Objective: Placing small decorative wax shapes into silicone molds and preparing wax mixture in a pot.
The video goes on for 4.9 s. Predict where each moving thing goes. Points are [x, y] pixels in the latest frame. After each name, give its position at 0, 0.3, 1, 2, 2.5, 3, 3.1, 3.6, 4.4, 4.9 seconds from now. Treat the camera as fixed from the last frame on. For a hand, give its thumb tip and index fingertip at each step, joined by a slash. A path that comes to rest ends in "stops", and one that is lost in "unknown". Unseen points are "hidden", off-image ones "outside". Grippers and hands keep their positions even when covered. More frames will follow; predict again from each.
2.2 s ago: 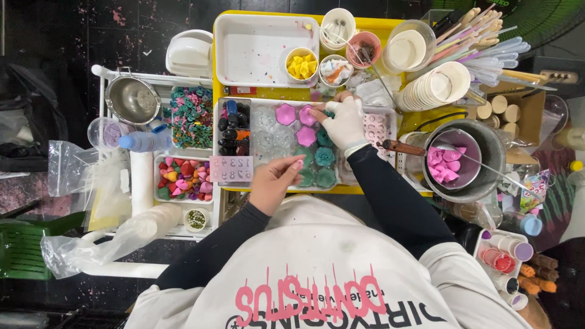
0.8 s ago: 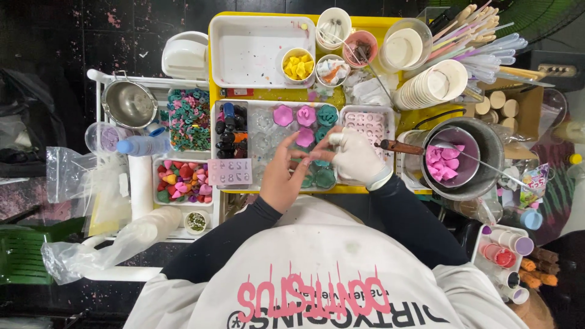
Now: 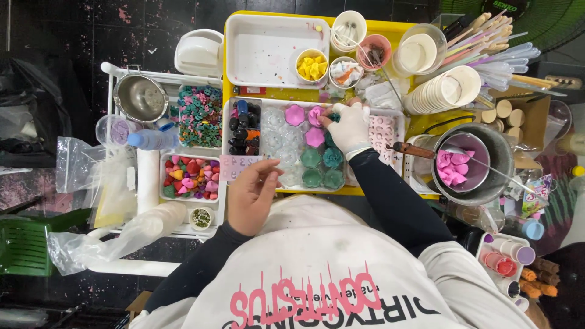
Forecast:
pink wax heart: hidden hidden hidden hidden [184, 127] [321, 138] [322, 139] [320, 137] [314, 135] [314, 135]
left hand: [274, 177]/[277, 163] [199, 154]/[201, 145] [199, 179]/[201, 167] [179, 158]/[169, 155] [177, 135]/[165, 124] [319, 149]/[328, 129] [318, 148]/[327, 126] [312, 143]/[323, 120] [186, 140]/[184, 138] [201, 139]/[190, 134]
right hand: [319, 121]/[327, 115] [320, 121]/[326, 114] [321, 154]/[326, 153] [320, 159]/[325, 157] [331, 157]/[331, 158] [349, 171]/[346, 171] [352, 174]/[349, 173] [357, 178]/[355, 178] [336, 169]/[332, 172] [326, 168]/[323, 170]

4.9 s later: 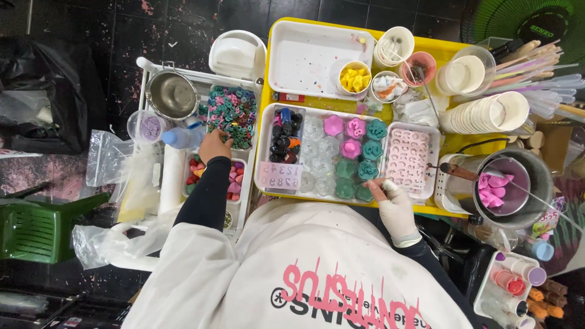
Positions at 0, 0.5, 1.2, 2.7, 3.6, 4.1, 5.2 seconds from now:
small pink wax letter: hidden hidden [361, 176] [366, 156] [369, 158] hidden hidden
left hand: [232, 141]/[223, 137] [223, 131]/[220, 131] [355, 182]/[359, 164] [343, 180]/[345, 167] [361, 183]/[356, 158] [269, 179]/[266, 177] [222, 184]/[208, 187]
right hand: [371, 185]/[366, 187] [373, 184]/[367, 186] [385, 186]/[376, 178] [365, 158]/[373, 154] [369, 165]/[376, 158] [379, 182]/[388, 180] [367, 186]/[371, 182]

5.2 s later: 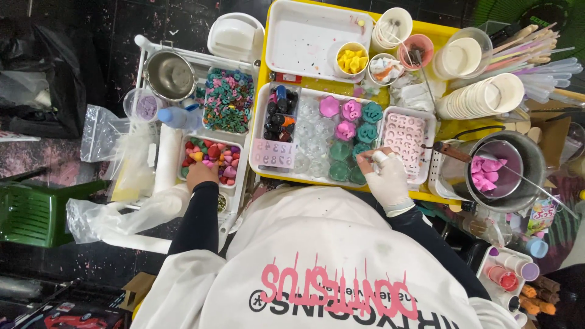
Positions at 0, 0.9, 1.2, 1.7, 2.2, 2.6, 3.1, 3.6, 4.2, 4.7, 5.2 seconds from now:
small pink wax letter: hidden hidden hidden hidden hidden hidden [219, 84] [346, 147] [347, 114] [356, 98] hidden
left hand: [217, 165]/[203, 168] [214, 127]/[212, 128] [218, 116]/[210, 109] [221, 112]/[212, 107] [219, 110]/[212, 109] [220, 107]/[216, 108] [223, 87]/[224, 88] [343, 145]/[344, 147] [350, 122]/[362, 101] [358, 106]/[368, 81] [344, 100]/[359, 86]
right hand: [358, 161]/[363, 158] [362, 161]/[366, 158] [369, 160]/[371, 158] [366, 156]/[369, 155] [364, 155]/[366, 154] [362, 156]/[364, 154] [355, 150]/[360, 153] [348, 156]/[357, 134] [378, 173]/[377, 164] [372, 187]/[372, 182] [367, 161]/[366, 151]

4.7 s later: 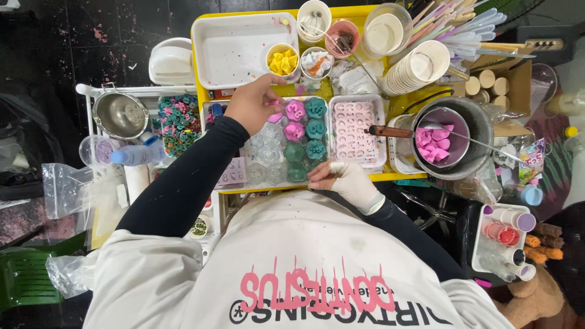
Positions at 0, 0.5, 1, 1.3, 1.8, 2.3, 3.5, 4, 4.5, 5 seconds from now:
left hand: [281, 110]/[283, 84] [270, 106]/[281, 90] [272, 106]/[277, 96] [270, 107]/[276, 96] [266, 104]/[275, 81] [263, 102]/[270, 76] [96, 183]/[82, 173] [169, 193]/[154, 192] [167, 181]/[161, 180] [157, 181]/[144, 182]
right hand: [315, 186]/[315, 181] [306, 161]/[304, 151] [279, 117]/[283, 104] [277, 114]/[283, 104] [281, 111]/[281, 100] [278, 112]/[276, 104] [277, 121]/[268, 120] [280, 144]/[277, 139] [297, 153]/[294, 149] [307, 151]/[304, 146]

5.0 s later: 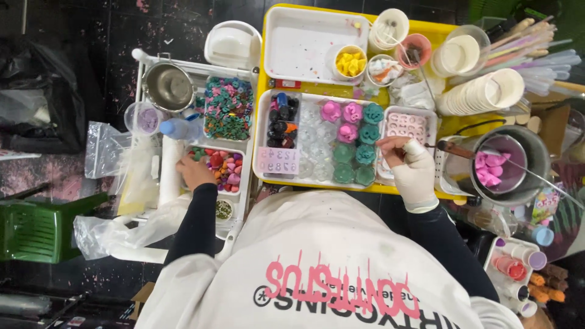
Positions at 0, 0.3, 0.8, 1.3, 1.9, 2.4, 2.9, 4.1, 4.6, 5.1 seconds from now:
green wax heart: [197, 154] [196, 130] [360, 171] [367, 160] [354, 154] [344, 150] stops
left hand: [202, 158]/[190, 157] [212, 135]/[198, 129] [368, 177]/[370, 167] [362, 177]/[361, 158] [320, 172]/[319, 154] [264, 153]/[263, 144] [229, 138]/[227, 136] [241, 133]/[235, 126] [241, 129]/[238, 126] [230, 116]/[225, 112]
right hand: [385, 154]/[386, 149] [394, 162]/[393, 153] [397, 185]/[396, 159] [388, 163]/[385, 155] [352, 158]/[353, 152] [365, 155]/[361, 147] [362, 164]/[367, 164] stops

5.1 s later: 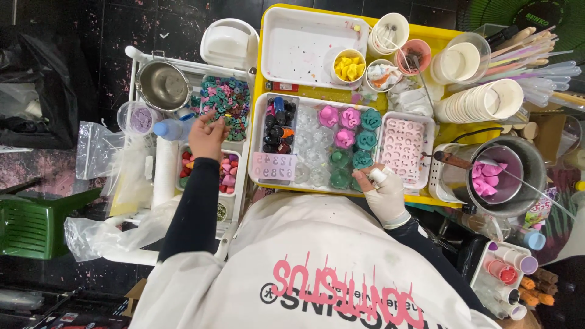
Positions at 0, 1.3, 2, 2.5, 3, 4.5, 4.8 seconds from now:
small green wax letter: hidden hidden [389, 172] [357, 162] [357, 157] hidden hidden
left hand: [222, 120]/[217, 115] [374, 191]/[381, 160] [356, 173]/[352, 148] [322, 153]/[321, 138] [288, 152]/[287, 137] [229, 131]/[220, 126] [232, 126]/[223, 126]
right hand: [356, 174]/[358, 175] [382, 202]/[389, 189] [393, 178]/[392, 175] [357, 168]/[363, 163] [359, 160]/[363, 155] [356, 176]/[362, 174] [354, 176]/[360, 175]

